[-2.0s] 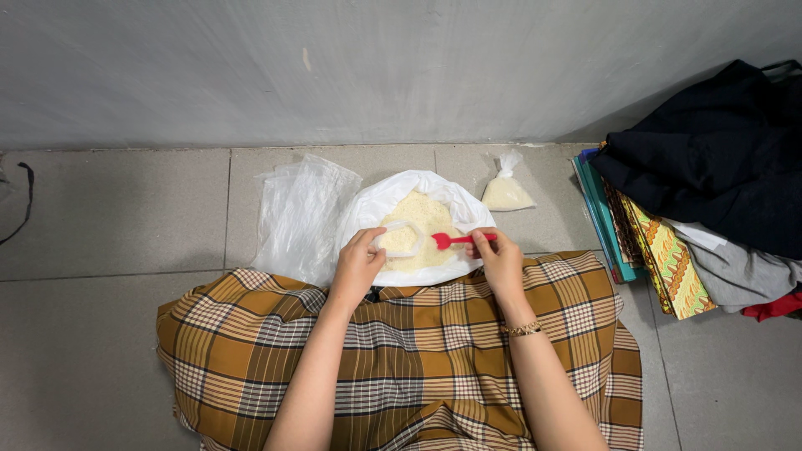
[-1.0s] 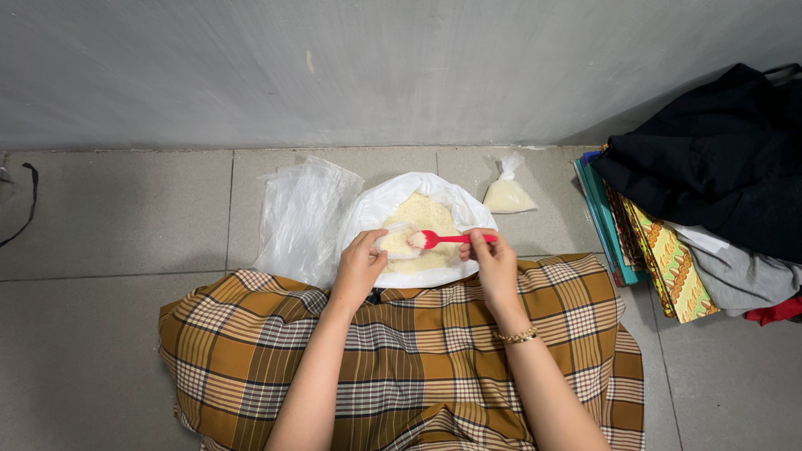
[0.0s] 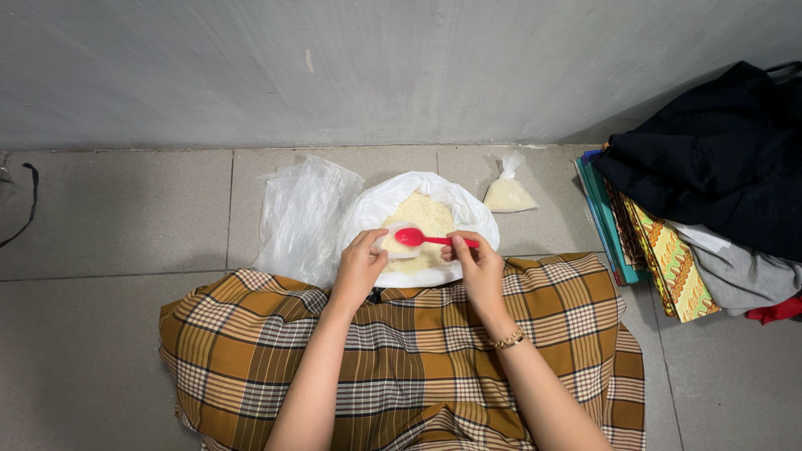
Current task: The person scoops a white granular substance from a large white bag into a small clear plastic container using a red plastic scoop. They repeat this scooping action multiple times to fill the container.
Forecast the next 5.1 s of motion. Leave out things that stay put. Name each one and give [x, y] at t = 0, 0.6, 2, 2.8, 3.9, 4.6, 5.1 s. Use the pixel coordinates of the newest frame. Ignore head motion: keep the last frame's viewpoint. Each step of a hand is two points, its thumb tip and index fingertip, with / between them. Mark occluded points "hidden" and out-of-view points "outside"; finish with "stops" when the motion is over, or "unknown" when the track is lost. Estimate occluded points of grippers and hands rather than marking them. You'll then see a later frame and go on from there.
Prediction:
red plastic spoon: [434, 239] [431, 240] [472, 239] [468, 242] [414, 248] [418, 246] [429, 241]
right hand: [456, 239]/[449, 236] [459, 236]/[448, 238] [494, 229]/[487, 234] [491, 229]/[482, 236] [429, 247]/[425, 244] [437, 245]/[433, 243] [451, 239]/[445, 237]

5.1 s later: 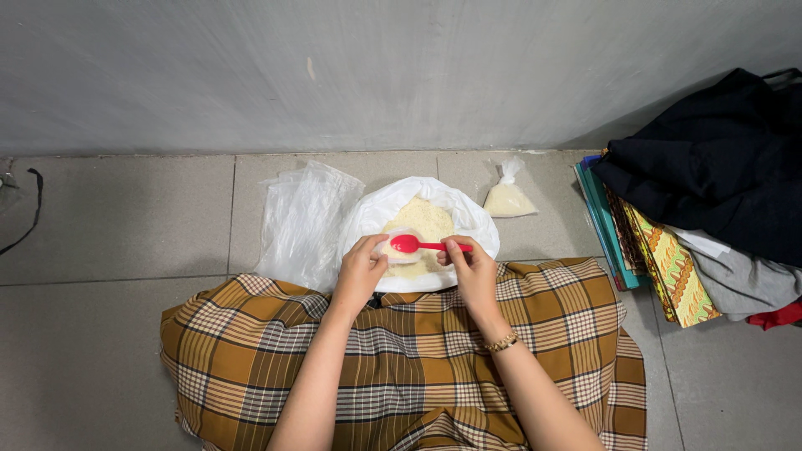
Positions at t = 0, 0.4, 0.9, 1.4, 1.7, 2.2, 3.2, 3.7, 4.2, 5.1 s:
red plastic spoon: [429, 246] [468, 239] [461, 232] [464, 231] [463, 234] [434, 247] [432, 247] [433, 242] [427, 250] [433, 249]
right hand: [451, 244]/[445, 242] [494, 233]/[486, 236] [478, 227]/[474, 229] [492, 227]/[481, 230] [493, 231]/[482, 233] [455, 243]/[448, 242] [456, 242]/[448, 243] [457, 236]/[448, 237] [453, 244]/[443, 247] [459, 241]/[450, 244]

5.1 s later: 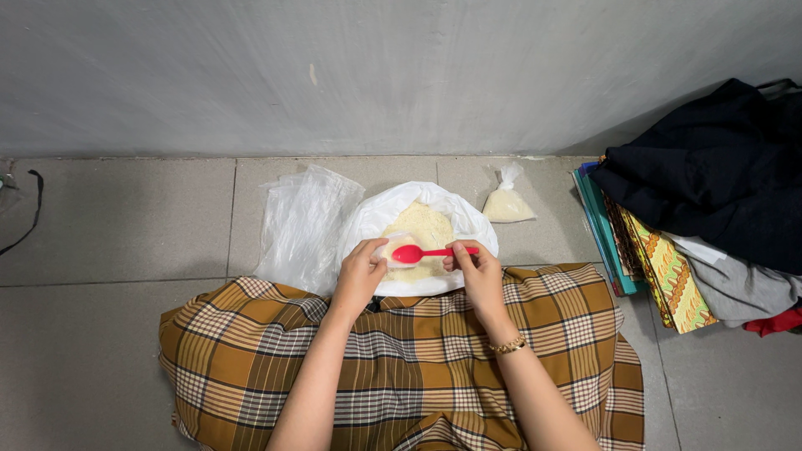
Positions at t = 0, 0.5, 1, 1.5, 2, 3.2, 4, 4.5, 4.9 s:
red plastic spoon: [432, 253] [467, 233] [452, 230] [457, 230] [446, 244] [421, 254] [432, 246] [462, 233] [448, 233]
right hand: [458, 246]/[449, 248] [492, 231]/[483, 232] [469, 230]/[461, 229] [483, 230]/[471, 231] [475, 239]/[463, 241] [441, 252]/[433, 250] [456, 245]/[447, 244] [481, 230]/[473, 230] [464, 231]/[456, 231]

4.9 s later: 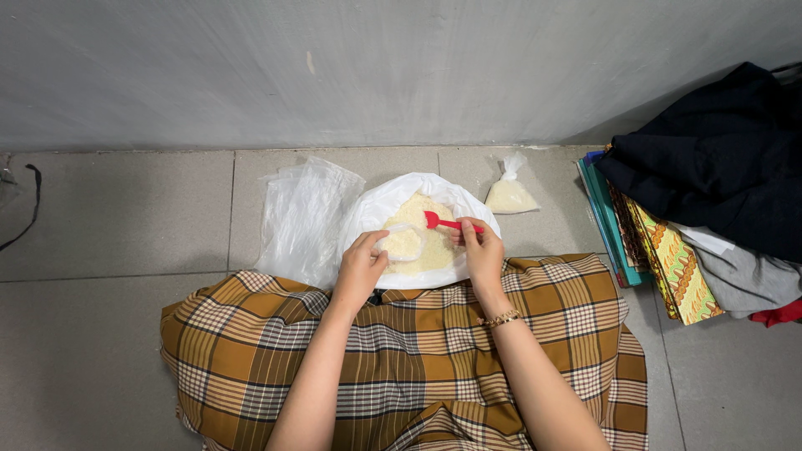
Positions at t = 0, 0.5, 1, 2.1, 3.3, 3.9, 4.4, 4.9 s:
red plastic spoon: [450, 224] [465, 225] [449, 240] [433, 242] [465, 226] [448, 225] [459, 226] [444, 239]
right hand: [466, 222]/[458, 222] [494, 224]/[482, 224] [476, 235]/[464, 236] [460, 238]/[448, 239] [491, 226]/[481, 226] [464, 223]/[456, 223] [487, 225]/[474, 226] [473, 234]/[460, 236]

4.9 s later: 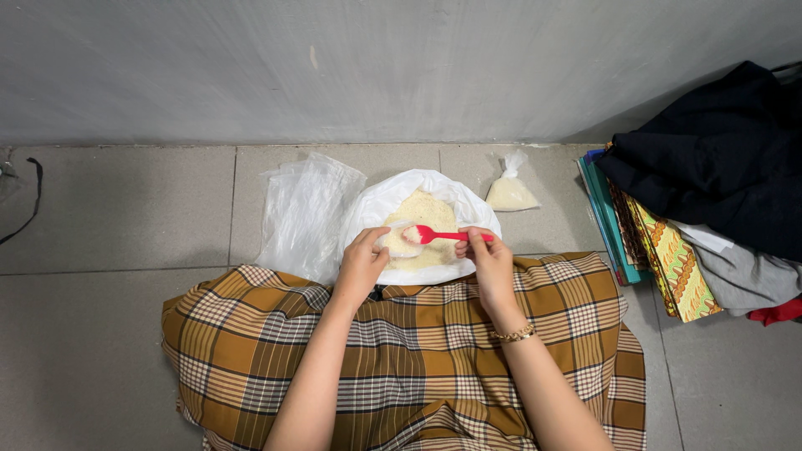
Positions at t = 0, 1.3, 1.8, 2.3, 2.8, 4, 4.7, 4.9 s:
red plastic spoon: [445, 236] [420, 243] [417, 249] [473, 231] [464, 234] [439, 237] [421, 242] [425, 240]
right hand: [474, 230]/[461, 232] [439, 240]/[431, 239] [436, 251]/[430, 247] [499, 227]/[488, 229] [481, 227]/[473, 230] [466, 230]/[455, 234] [438, 248]/[434, 242] [447, 238]/[439, 237]

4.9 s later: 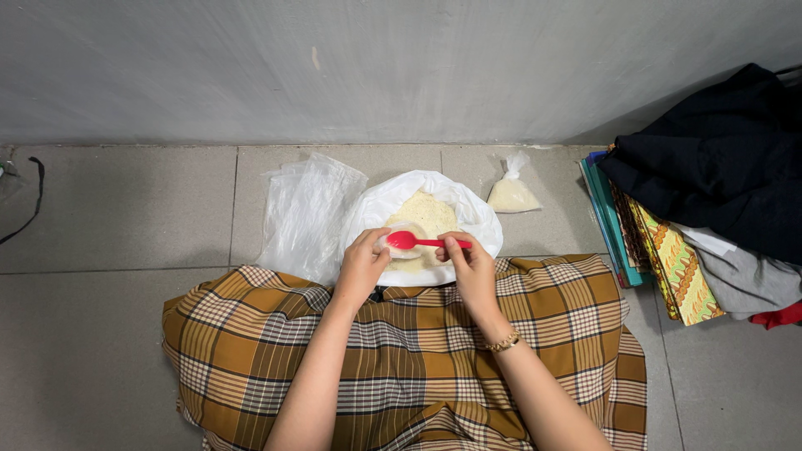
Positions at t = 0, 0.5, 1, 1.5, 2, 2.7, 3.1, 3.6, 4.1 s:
red plastic spoon: [426, 242] [426, 239] [428, 243] [471, 232] [459, 256] [456, 264] stops
right hand: [449, 240]/[440, 238] [447, 235]/[440, 235] [451, 239]/[444, 239] [495, 228]/[487, 229] [474, 254]/[483, 255] [467, 223]/[479, 212] [469, 232]/[475, 224] [443, 205]/[460, 175] [448, 214]/[441, 208]

